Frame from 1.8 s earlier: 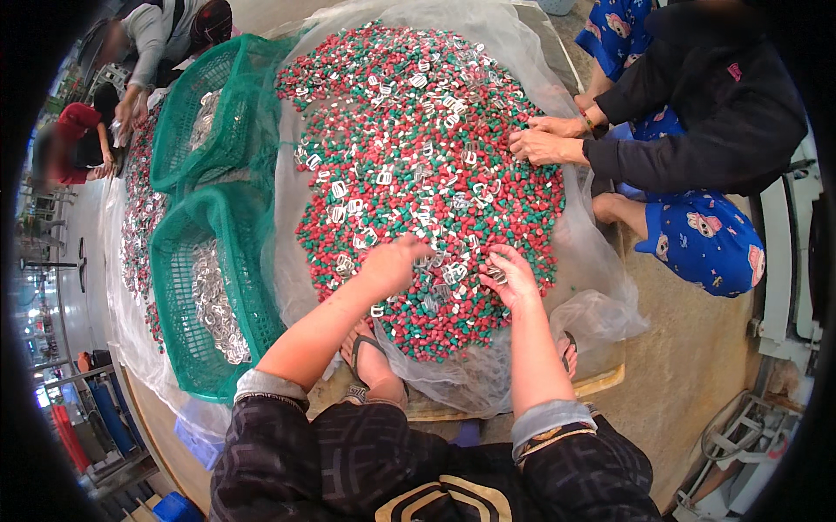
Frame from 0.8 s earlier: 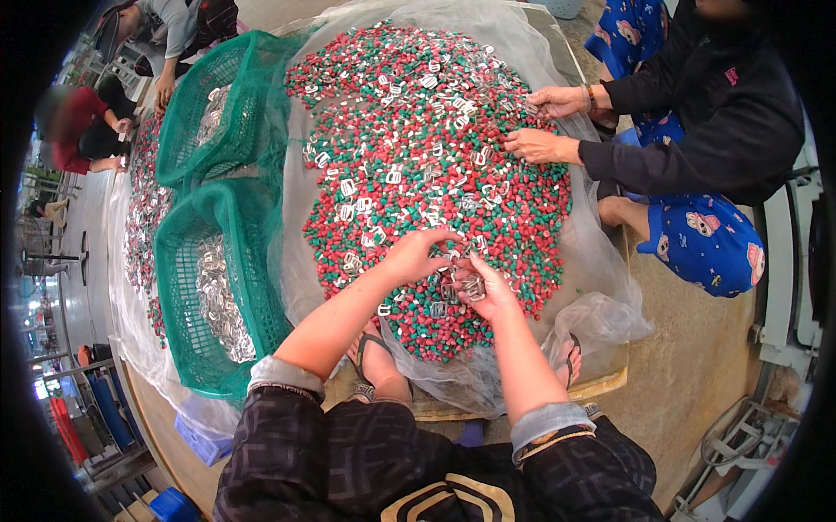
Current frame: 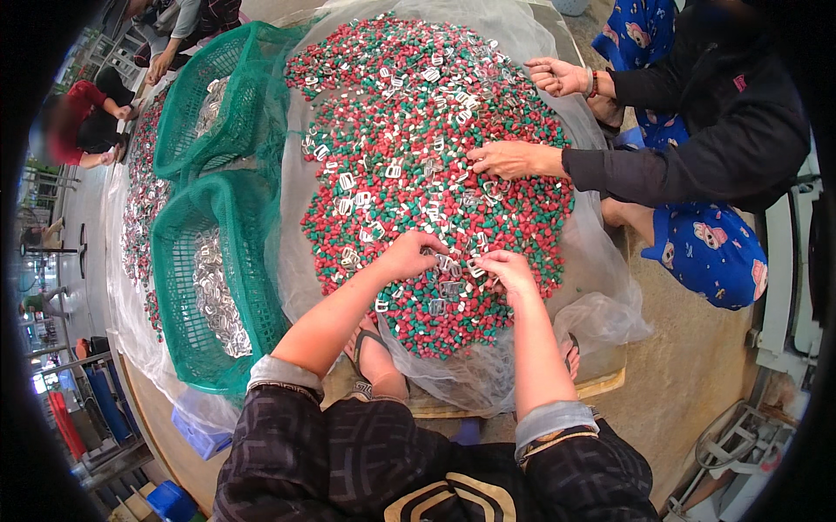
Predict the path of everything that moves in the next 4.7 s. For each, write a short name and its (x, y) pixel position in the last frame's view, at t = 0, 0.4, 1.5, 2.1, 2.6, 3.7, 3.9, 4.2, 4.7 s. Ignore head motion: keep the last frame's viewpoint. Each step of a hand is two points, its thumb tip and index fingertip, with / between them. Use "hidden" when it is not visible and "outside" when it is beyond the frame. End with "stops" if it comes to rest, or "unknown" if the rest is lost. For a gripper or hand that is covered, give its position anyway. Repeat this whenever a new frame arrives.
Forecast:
handful of silver metal buckles: (478, 268) (486, 282) (496, 280) (500, 282) (499, 281) (498, 279) (494, 279) (492, 278) (495, 270)
left hand: (436, 261)/(443, 251) (487, 279)/(500, 265) (459, 268)/(456, 261) (442, 284)/(440, 276) (434, 311)/(430, 303) (404, 272)/(395, 265) (371, 255)/(364, 252) (386, 246)/(385, 240) (329, 221)/(331, 221)
right hand: (476, 262)/(481, 264) (494, 263)/(486, 255) (502, 251)/(486, 260) (507, 255)/(495, 261) (504, 251)/(492, 260) (503, 246)/(488, 256) (503, 245)/(485, 256) stops

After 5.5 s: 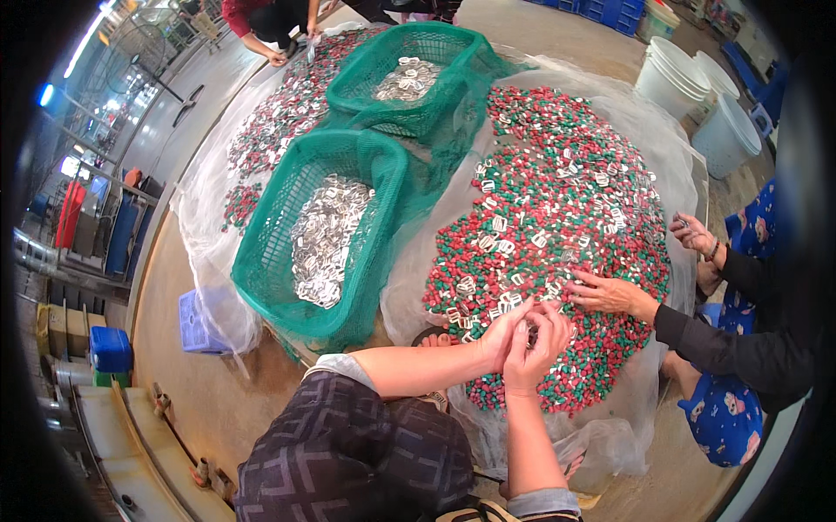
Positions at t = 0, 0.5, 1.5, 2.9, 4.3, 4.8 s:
handful of silver metal buckles: (532, 333) (356, 233) (319, 213) hidden hidden hidden
left hand: (529, 297)/(554, 308) (346, 208)/(357, 207) (327, 219)/(327, 214) (418, 230)/(424, 214) (522, 331)/(530, 319) (522, 291)/(530, 278)
right hand: (524, 323)/(533, 315) (606, 324)/(607, 320) (598, 338)/(600, 334) (576, 345)/(580, 345) (541, 326)/(550, 323) (546, 328)/(547, 330)

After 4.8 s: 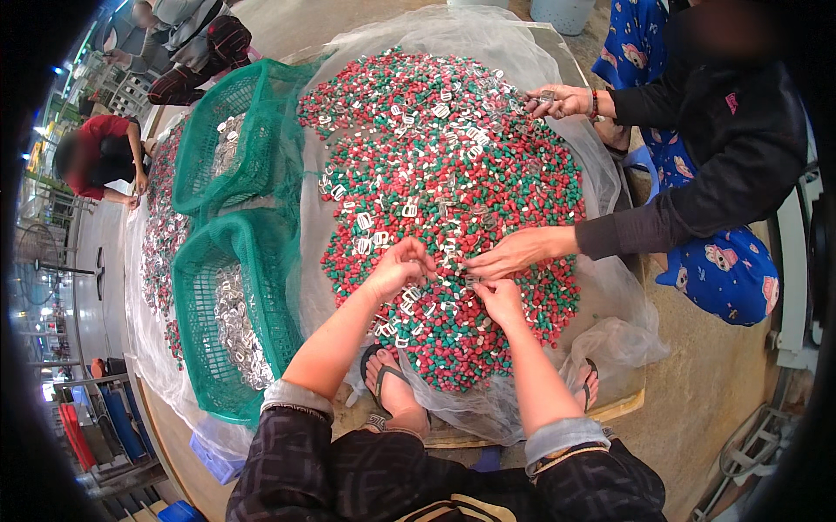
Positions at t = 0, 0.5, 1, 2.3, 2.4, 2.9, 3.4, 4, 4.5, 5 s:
handful of silver metal buckles: hidden hidden hidden (497, 313) (496, 313) (492, 314) (465, 308) hidden hidden hidden
left hand: (422, 273)/(421, 256) (410, 278)/(428, 266) (428, 300)/(425, 290) (408, 311)/(399, 308) (407, 309)/(400, 304) (407, 320)/(402, 305) (407, 308)/(409, 297) (415, 307)/(419, 293) (437, 324)/(429, 301) (417, 302)/(418, 307)
right hand: (474, 287)/(479, 287) (493, 282)/(496, 292) (483, 285)/(485, 278) (482, 296)/(482, 295) (466, 311)/(471, 307) (480, 302)/(487, 298) (461, 313)/(462, 304) (464, 307)/(471, 314) (474, 312)/(482, 308) (466, 303)/(469, 306)

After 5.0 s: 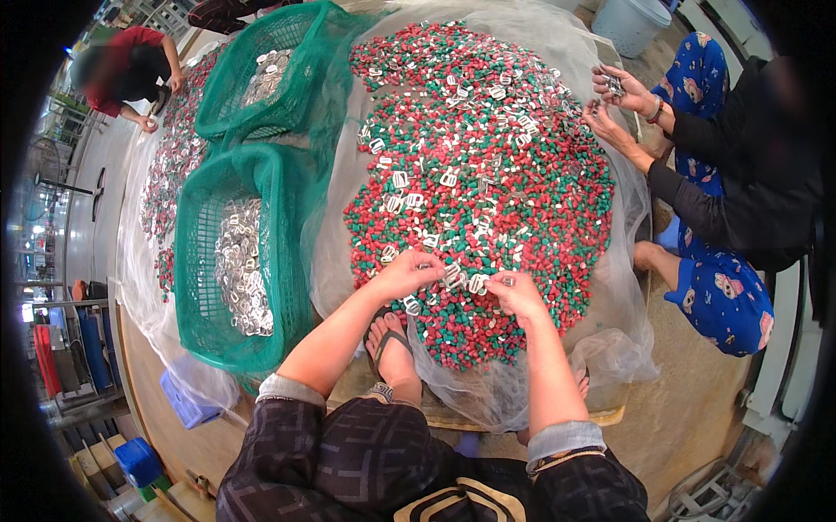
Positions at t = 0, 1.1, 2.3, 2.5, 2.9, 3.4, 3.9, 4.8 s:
small bunch of silver metal buckles: (426, 268) (436, 274) (448, 270) (449, 268) (468, 284) (446, 271) (437, 266) (424, 257)
handful of silver metal buckles: hidden (493, 274) (500, 259) (502, 260) (494, 262) (498, 256) (513, 262) (491, 270)
left hand: (442, 271)/(440, 276) (449, 284)/(448, 283) (464, 270)/(466, 274) (466, 273)/(468, 276) (462, 287)/(462, 279) (462, 279)/(462, 272) (464, 290)/(465, 284) (451, 260)/(443, 256)
right hand: (487, 282)/(489, 286) (477, 267)/(479, 266) (482, 250)/(487, 249) (479, 251)/(484, 251) (468, 254)/(474, 254) (472, 248)/(478, 249) (497, 249)/(503, 252) (474, 255)/(473, 257)

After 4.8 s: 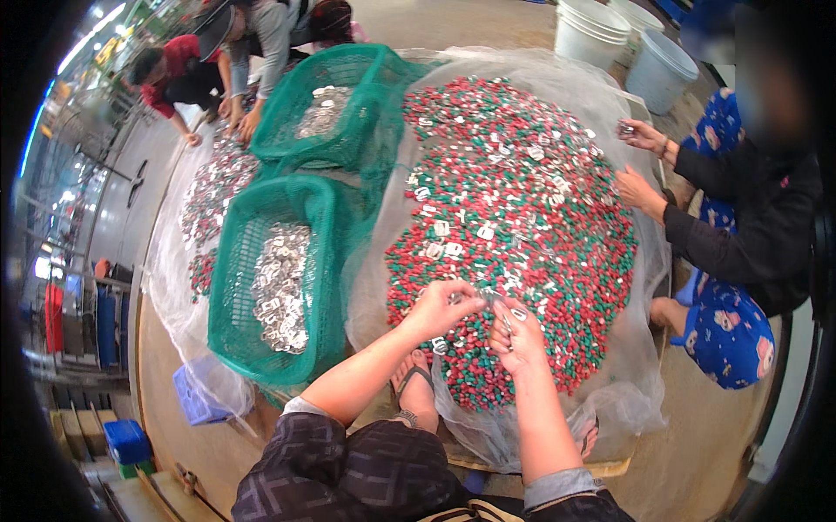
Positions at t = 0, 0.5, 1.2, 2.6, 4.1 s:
small bunch of silver metal buckles: (457, 299) (312, 92) hidden hidden hidden
handful of silver metal buckles: (515, 317) (523, 313) (515, 322) (498, 342) hidden
left hand: (480, 305)/(473, 301) (383, 159)/(396, 160) (458, 270)/(486, 281) (430, 311)/(436, 291) (475, 322)/(465, 317)
right hand: (500, 302)/(500, 304) (512, 295)/(513, 300) (543, 295)/(509, 281) (496, 346)/(504, 339) (513, 333)/(515, 329)

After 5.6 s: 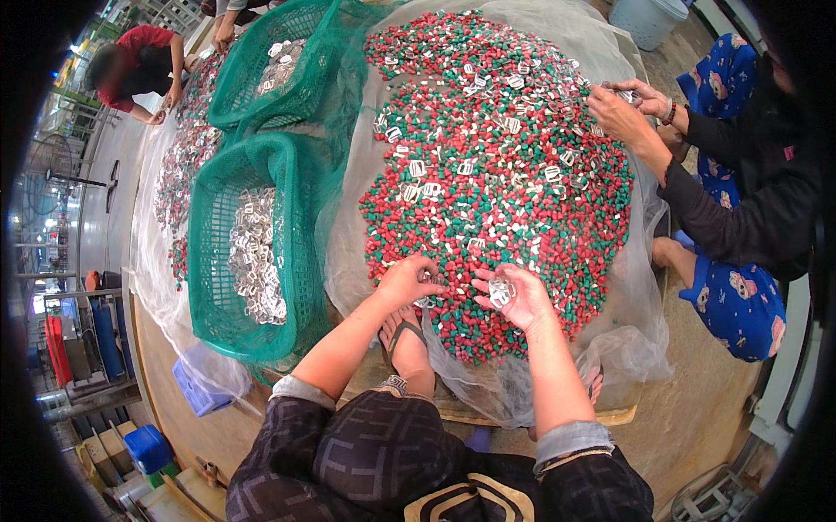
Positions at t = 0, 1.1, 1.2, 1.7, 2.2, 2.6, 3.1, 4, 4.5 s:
handful of silver metal buckles: (502, 292) hidden hidden (447, 297) hidden hidden hidden hidden (472, 297)
small bunch of silver metal buckles: (427, 277) (375, 267) (386, 276) (406, 277) (403, 282) (249, 50) hidden hidden hidden
left hand: (437, 283)/(429, 275) (390, 271)/(388, 262) (391, 262)/(398, 258) (415, 276)/(419, 268) (417, 284)/(414, 283) (272, 111)/(284, 114) (417, 282)/(407, 273) (414, 305)/(411, 291) (408, 300)/(403, 290)
right hand: (509, 270)/(500, 269) (435, 312)/(437, 300) (419, 313)/(421, 300) (438, 277)/(433, 279) (446, 277)/(444, 283) (470, 270)/(465, 276) (455, 288)/(454, 288) (438, 310)/(440, 299) (468, 281)/(469, 286)

